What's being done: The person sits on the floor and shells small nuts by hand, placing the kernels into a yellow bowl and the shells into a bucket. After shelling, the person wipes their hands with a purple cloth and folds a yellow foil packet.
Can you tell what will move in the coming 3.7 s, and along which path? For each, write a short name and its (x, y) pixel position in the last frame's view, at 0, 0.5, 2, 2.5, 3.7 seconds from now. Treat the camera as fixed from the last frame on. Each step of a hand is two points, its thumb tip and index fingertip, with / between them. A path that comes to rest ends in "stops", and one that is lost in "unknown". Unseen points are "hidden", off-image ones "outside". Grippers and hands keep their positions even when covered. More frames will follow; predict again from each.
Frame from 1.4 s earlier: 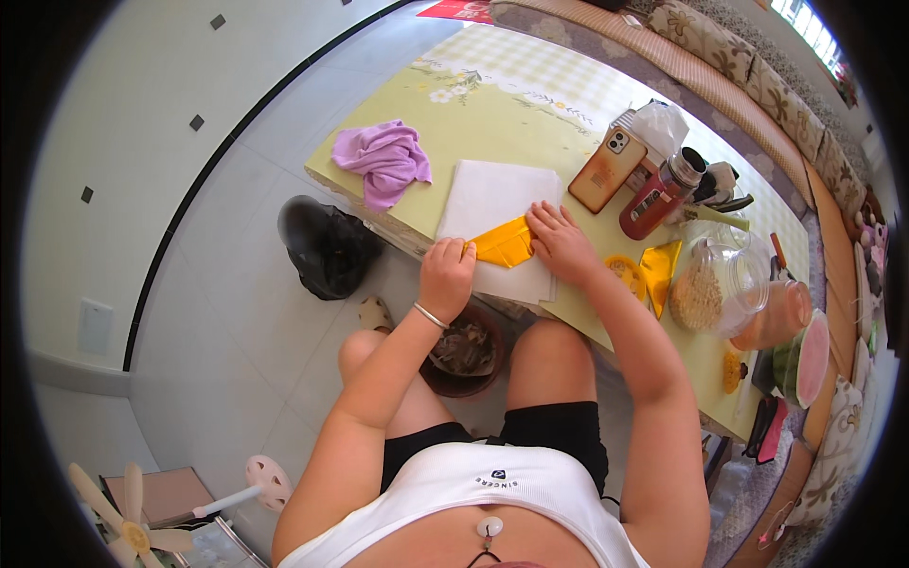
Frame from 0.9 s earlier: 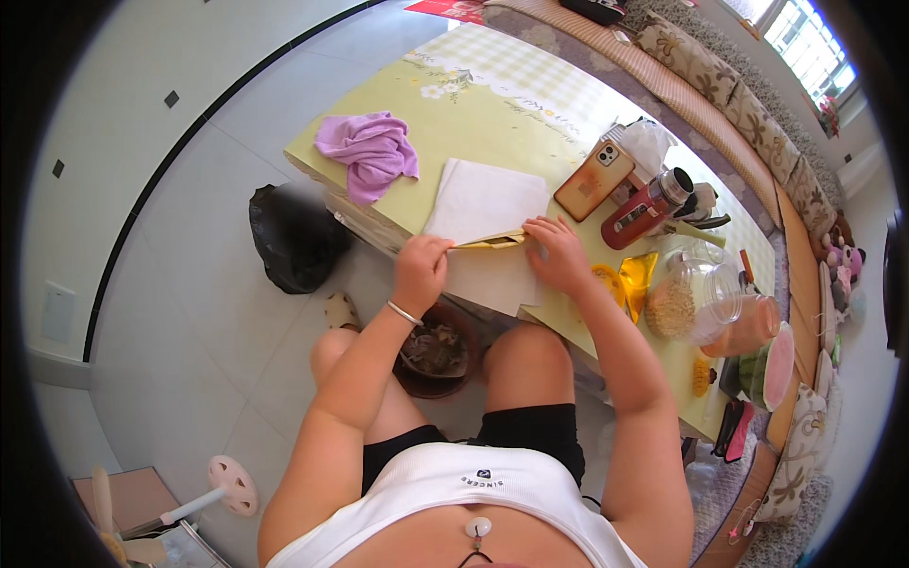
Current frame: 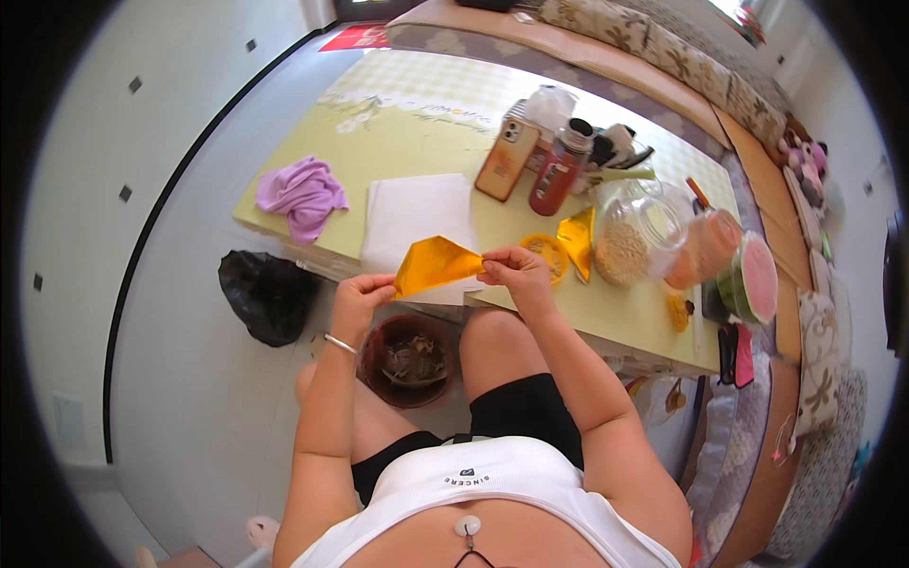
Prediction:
folded gold foil sheet: (436, 264) (530, 231) (584, 232) stops
shallow yellow bowl: (545, 257) (545, 257) (524, 252) (552, 264) (601, 290)
left hand: (394, 286)/(397, 279) (490, 271)/(489, 269) (521, 274)/(507, 219) (543, 285)/(562, 231) (581, 302)/(633, 266)
right hand: (489, 263)/(486, 256) (578, 281)/(577, 270) (570, 290)/(568, 273) (561, 252)/(540, 236) (580, 265)/(563, 244)

